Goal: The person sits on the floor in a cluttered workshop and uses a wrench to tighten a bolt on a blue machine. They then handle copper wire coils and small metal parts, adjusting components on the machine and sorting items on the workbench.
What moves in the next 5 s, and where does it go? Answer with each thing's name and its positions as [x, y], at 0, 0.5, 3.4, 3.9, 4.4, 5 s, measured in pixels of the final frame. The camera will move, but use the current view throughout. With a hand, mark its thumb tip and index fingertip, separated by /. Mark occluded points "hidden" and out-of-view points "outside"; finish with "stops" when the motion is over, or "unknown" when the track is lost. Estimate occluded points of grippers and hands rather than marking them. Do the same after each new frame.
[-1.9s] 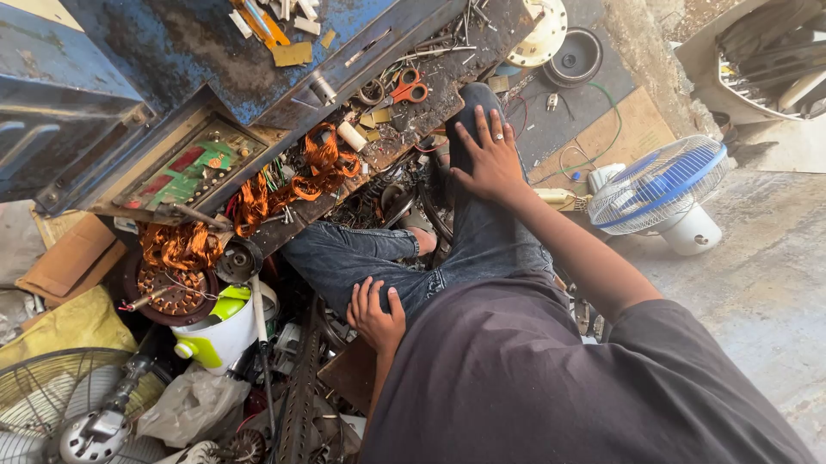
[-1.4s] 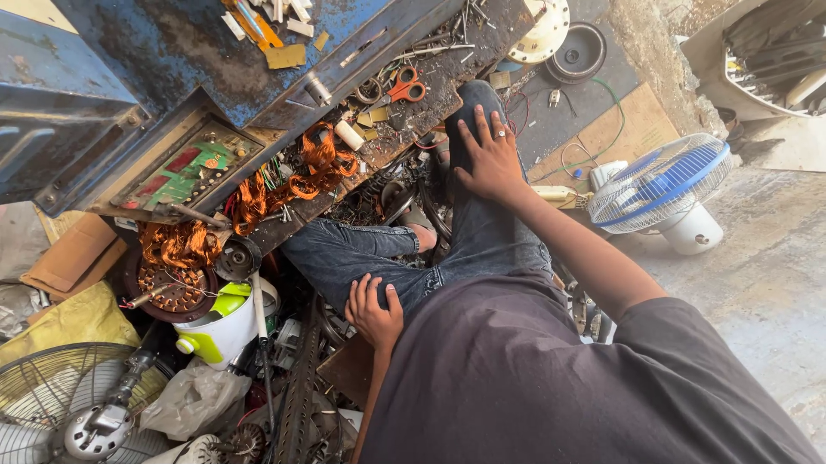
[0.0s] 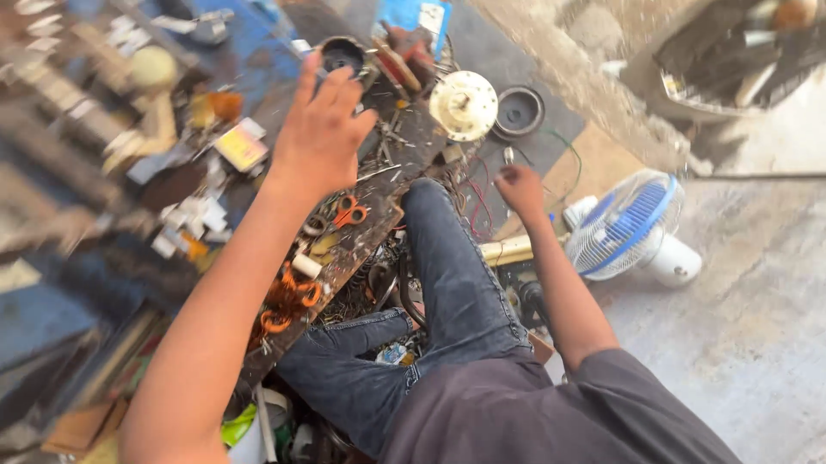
dark electrical plug: hidden hidden [472, 17] hidden hidden [444, 4]
left hand: [352, 140]/[362, 122] [379, 119]/[383, 111] [395, 177]/[396, 161] [391, 210]/[391, 194] [391, 172]/[390, 165] [386, 158]/[394, 145]
right hand: [495, 179]/[501, 171] [453, 150]/[458, 147] [468, 70]/[476, 49] unknown

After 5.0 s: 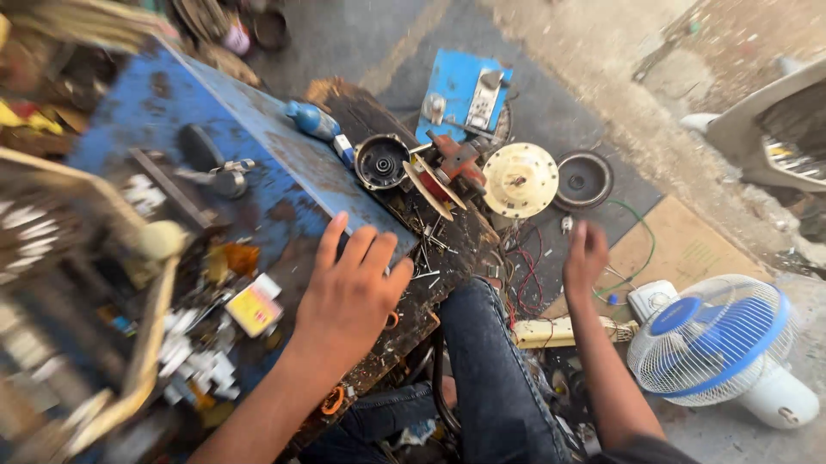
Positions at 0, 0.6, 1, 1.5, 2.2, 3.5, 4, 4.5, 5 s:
left hand: [385, 283]/[398, 265] outside/[417, 447] outside [243, 431]/[217, 424] [225, 431]/[200, 421] [239, 418]/[214, 412] [230, 426]/[203, 422] [238, 423]/[213, 420] [238, 425]/[212, 421]
right hand: [576, 225]/[575, 224] [435, 372]/[416, 367] [370, 451]/[371, 452] [394, 394]/[386, 385] [387, 385]/[381, 378] [385, 370]/[377, 366] [388, 366]/[380, 359] stops

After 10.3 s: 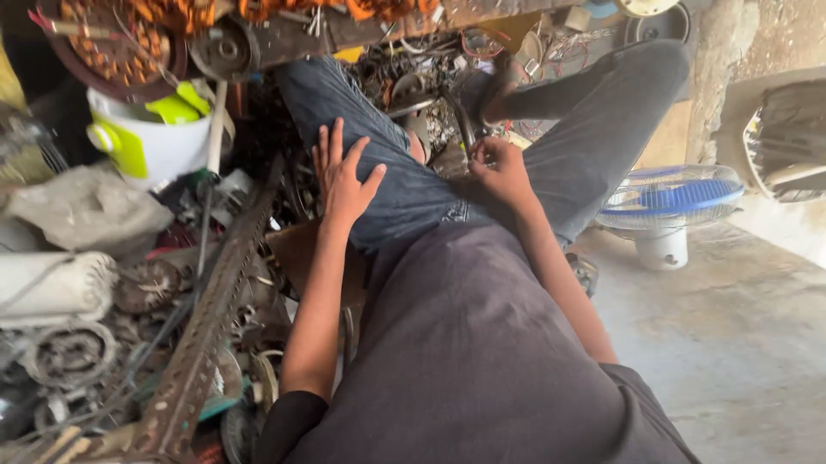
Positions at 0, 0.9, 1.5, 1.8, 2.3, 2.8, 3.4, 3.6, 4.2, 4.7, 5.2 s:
left hand: [382, 167]/[367, 142] outside outside outside outside outside outside outside outside [429, 182]/[437, 172] [477, 174]/[486, 172]
right hand: [476, 163]/[484, 165] [557, 77]/[563, 77] [544, 53]/[548, 54] [543, 57]/[548, 54] [546, 61]/[549, 61] [546, 63]/[549, 63] [550, 60]/[554, 61] [548, 61]/[552, 60] [550, 63]/[553, 70] [554, 81]/[559, 85] [555, 89]/[558, 85]

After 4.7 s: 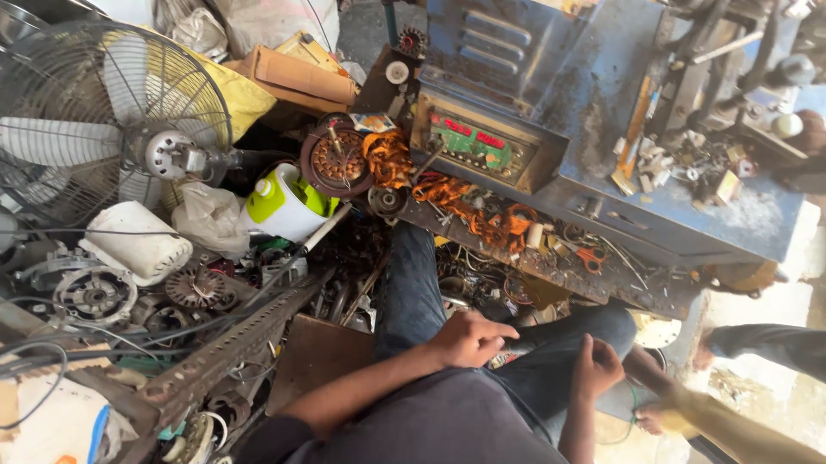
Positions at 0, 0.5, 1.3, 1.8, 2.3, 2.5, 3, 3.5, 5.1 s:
left hand: [500, 336]/[510, 332] [545, 343]/[553, 343] [473, 218]/[475, 188] [464, 214]/[468, 189] [460, 210]/[463, 183] [458, 209]/[460, 183] [440, 212]/[453, 189] [447, 214]/[457, 188] [415, 327]/[415, 313]
right hand: [589, 334]/[591, 339] [588, 340]/[591, 339] [586, 337]/[588, 337] [587, 335]/[588, 336] [586, 337]/[587, 337] [586, 337]/[586, 337] [585, 335]/[586, 336] [583, 335]/[585, 335] [789, 287]/[783, 295]

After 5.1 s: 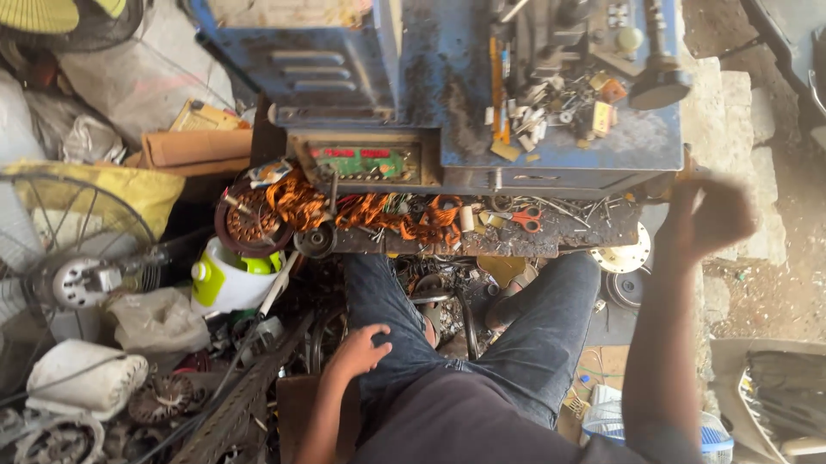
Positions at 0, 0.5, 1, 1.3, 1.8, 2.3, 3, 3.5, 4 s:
small dark metal piece: hidden [397, 338] [392, 347] [432, 317] [553, 225] [520, 203] hidden hidden hidden
left hand: [388, 348]/[386, 334] [407, 341]/[405, 329] [405, 342]/[403, 333] [443, 291]/[440, 279] [561, 236]/[547, 226] [531, 204]/[515, 200] [540, 133]/[541, 121] [552, 140]/[550, 129] [546, 140]/[548, 136]

